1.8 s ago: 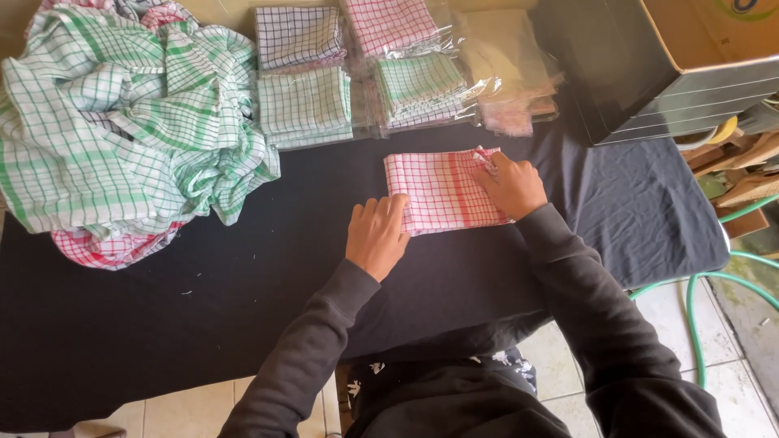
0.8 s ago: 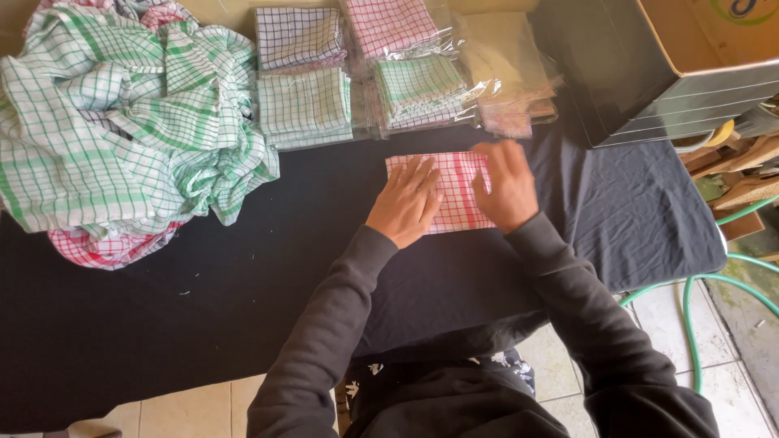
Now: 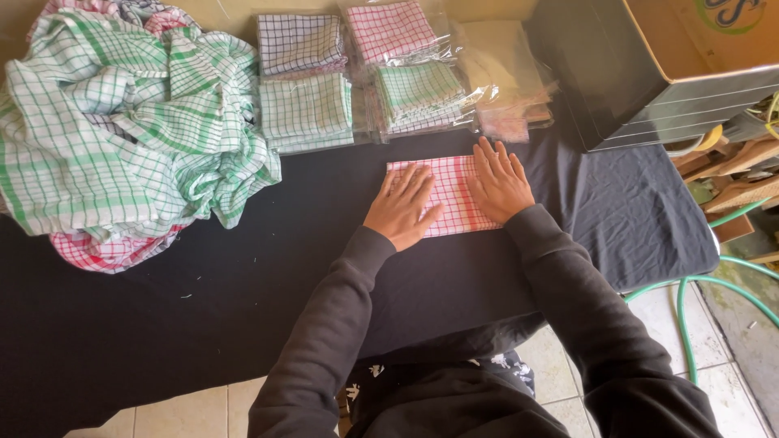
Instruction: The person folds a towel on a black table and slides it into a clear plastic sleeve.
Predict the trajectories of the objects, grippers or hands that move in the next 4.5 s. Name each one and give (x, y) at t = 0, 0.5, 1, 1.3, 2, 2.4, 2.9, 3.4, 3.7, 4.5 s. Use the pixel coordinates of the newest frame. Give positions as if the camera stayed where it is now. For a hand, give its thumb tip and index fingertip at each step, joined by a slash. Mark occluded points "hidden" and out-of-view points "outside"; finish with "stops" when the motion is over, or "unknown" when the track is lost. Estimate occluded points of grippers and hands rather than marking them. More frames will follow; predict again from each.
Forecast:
red and white checked towel: (449, 196) (456, 197) (452, 190) (450, 191) (460, 186) (469, 186) (471, 184) (475, 186) (469, 182) (476, 188)
left hand: (441, 211)/(433, 181) (417, 182)/(395, 159) (393, 166)/(385, 140) (407, 212)/(386, 167) (451, 218)/(444, 171) (450, 224)/(455, 210) (477, 229)/(490, 209) (493, 247)/(497, 214) (493, 253)/(496, 221) (489, 236)/(504, 208)
right hand: (470, 180)/(475, 148) (433, 171)/(427, 147) (433, 169)/(427, 152) (414, 178)/(414, 158) (446, 162)/(445, 162) (481, 169)/(485, 160) (477, 167)/(489, 160) (480, 160)/(492, 169) (461, 187)/(451, 163) (498, 135)/(487, 131)

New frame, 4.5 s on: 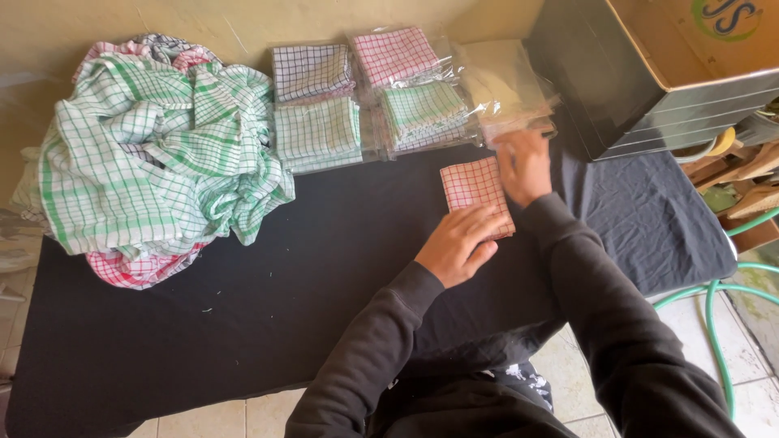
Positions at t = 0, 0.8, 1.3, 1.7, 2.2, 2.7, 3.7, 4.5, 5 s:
clear plastic sleeve: hidden (505, 92) (495, 87) (398, 172) (379, 147) (394, 156) (392, 164) (393, 169) (391, 177)
left hand: (495, 244)/(508, 217) (465, 215)/(471, 202) (419, 163)/(418, 145) (379, 152)/(393, 142) (386, 154)/(385, 149) (359, 156)/(348, 149) (370, 159)/(361, 137) (347, 150)/(365, 133) (371, 157)/(362, 134)
right hand: (502, 147)/(490, 143) (537, 120)/(540, 72) (500, 110)/(499, 76) (434, 155)/(431, 154) (443, 151)/(439, 154) (430, 170)/(409, 154) (403, 196)/(386, 172) (401, 198)/(393, 161) (402, 192)/(386, 161)

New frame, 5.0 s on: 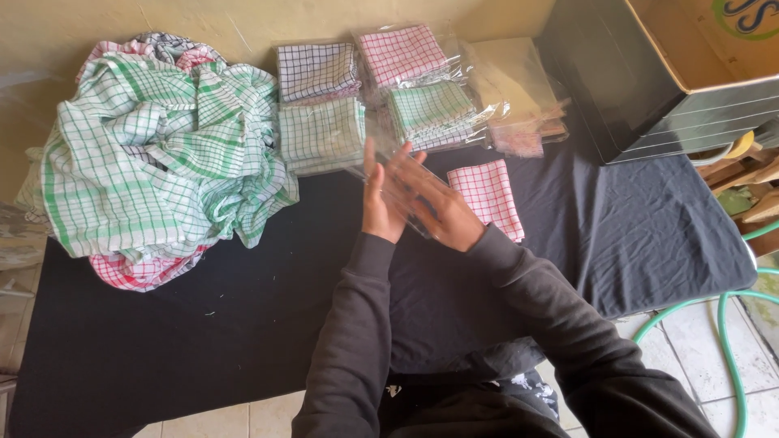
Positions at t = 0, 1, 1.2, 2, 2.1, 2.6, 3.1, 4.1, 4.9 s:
red and white checked towel: (487, 201) (484, 206) (483, 206) (429, 206) (429, 206) (427, 213) (428, 216) (429, 206) (429, 185)
clear plastic sleeve: (397, 183) (377, 181) (374, 178) (372, 172) (373, 168) (381, 160) (377, 154) (378, 146) (381, 144)
left hand: (377, 162)/(367, 137) (363, 163)/(333, 132) (358, 163)/(326, 132) (356, 165)/(358, 133) (359, 165)/(366, 134) (397, 181)/(394, 137) (408, 180)/(401, 140) (404, 180)/(395, 148) (416, 186)/(401, 145)
right hand: (407, 199)/(392, 167) (475, 190)/(498, 180) (478, 189)/(489, 175) (432, 174)/(426, 184) (431, 173)/(425, 184) (432, 175)/(423, 182) (428, 169)/(420, 174) (434, 175)/(427, 183) (444, 163)/(443, 177)

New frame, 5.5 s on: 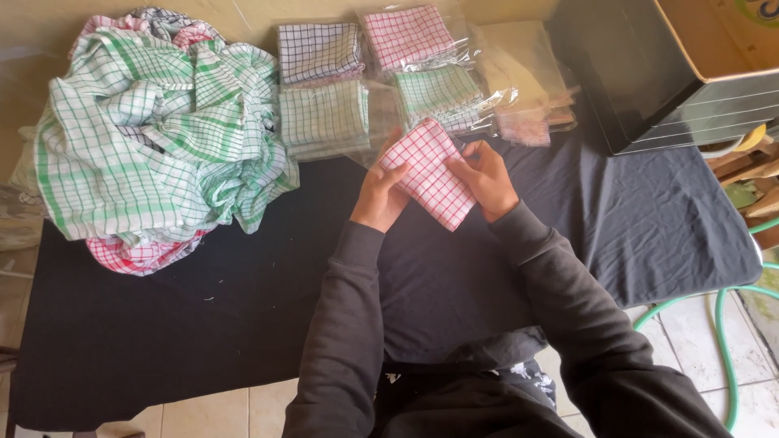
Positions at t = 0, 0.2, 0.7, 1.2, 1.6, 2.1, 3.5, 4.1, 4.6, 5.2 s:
red and white checked towel: (428, 173) (423, 175) (405, 173) (415, 183) (399, 162) (413, 157) (433, 137) (412, 150) (425, 139) (426, 142)
clear plastic sleeve: (383, 131) (381, 134) (371, 141) (379, 144) (372, 138) (381, 128) (406, 121) (390, 128) (411, 131) (414, 136)
left hand: (411, 168)/(399, 129) (418, 167)/(403, 130) (397, 164)/(390, 144) (417, 173)/(413, 146) (384, 158)/(380, 138) (327, 150)/(394, 126) (404, 152)/(391, 135) (408, 156)/(381, 129) (433, 166)/(420, 140) (422, 162)/(409, 133)
right hand: (449, 159)/(460, 153) (445, 159)/(465, 154) (430, 190)/(419, 162) (435, 185)/(420, 144) (418, 239)/(408, 171) (434, 178)/(418, 147) (439, 161)/(445, 146) (414, 186)/(421, 158) (434, 154)/(443, 151) (439, 145)/(444, 145)

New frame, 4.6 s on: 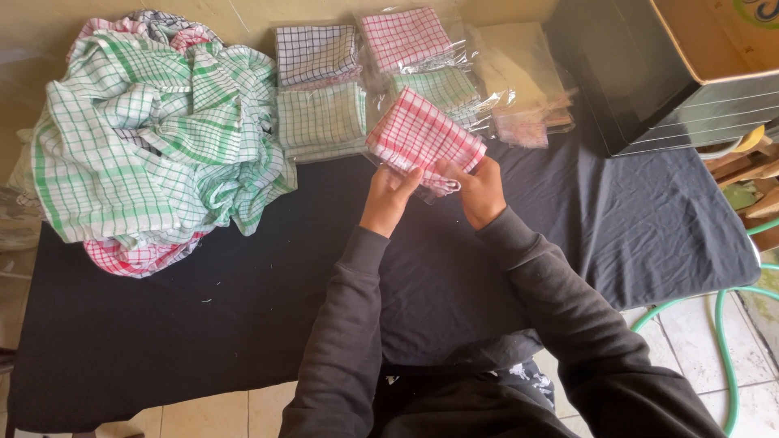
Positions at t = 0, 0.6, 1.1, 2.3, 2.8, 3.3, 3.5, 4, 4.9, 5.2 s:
red and white checked towel: (424, 140) (424, 142) (390, 142) (395, 153) (413, 165) (408, 178) (407, 177) (393, 181) (413, 163) (411, 159)
clear plastic sleeve: (409, 131) (412, 136) (378, 133) (387, 141) (395, 149) (394, 157) (404, 165) (395, 175) (416, 162) (412, 159)
left hand: (431, 166)/(418, 140) (420, 163)/(407, 133) (373, 149)/(376, 135) (374, 144)/(394, 132) (368, 151)/(360, 139) (378, 155)/(386, 140) (379, 153)/(394, 138) (365, 158)/(394, 150) (371, 146)/(382, 136) (353, 144)/(365, 132)
right hand: (432, 154)/(441, 151) (437, 146)/(442, 145) (419, 196)/(416, 170) (414, 190)/(399, 159) (425, 166)/(414, 169) (442, 193)/(402, 169) (407, 199)/(398, 152) (397, 228)/(381, 178) (425, 177)/(414, 147) (430, 160)/(424, 156)

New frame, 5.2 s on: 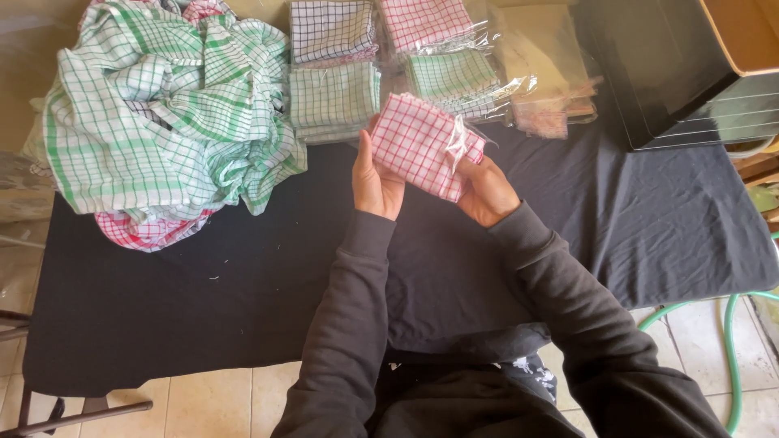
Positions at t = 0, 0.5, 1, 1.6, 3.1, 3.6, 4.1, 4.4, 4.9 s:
red and white checked towel: (425, 146) (440, 127) (448, 123) (425, 135) (421, 157) (411, 175) (413, 181) (420, 181) (420, 128)
clear plastic sleeve: (426, 146) (441, 128) (448, 126) (426, 137) (421, 161) (414, 172) (411, 176) (417, 177) (423, 123)
left hand: (365, 128)/(378, 116) (406, 136)/(401, 117) (445, 155)/(433, 126) (392, 132)/(395, 117) (394, 142)/(396, 139) (384, 154)/(368, 163) (377, 158)/(349, 154) (392, 171)/(375, 169) (360, 143)/(411, 115)
right hand: (445, 148)/(438, 143) (457, 136)/(455, 129) (464, 130)/(463, 125) (432, 151)/(436, 141) (452, 155)/(455, 146) (473, 152)/(467, 147) (472, 158)/(467, 149) (469, 172)/(476, 168) (479, 75)/(492, 62)

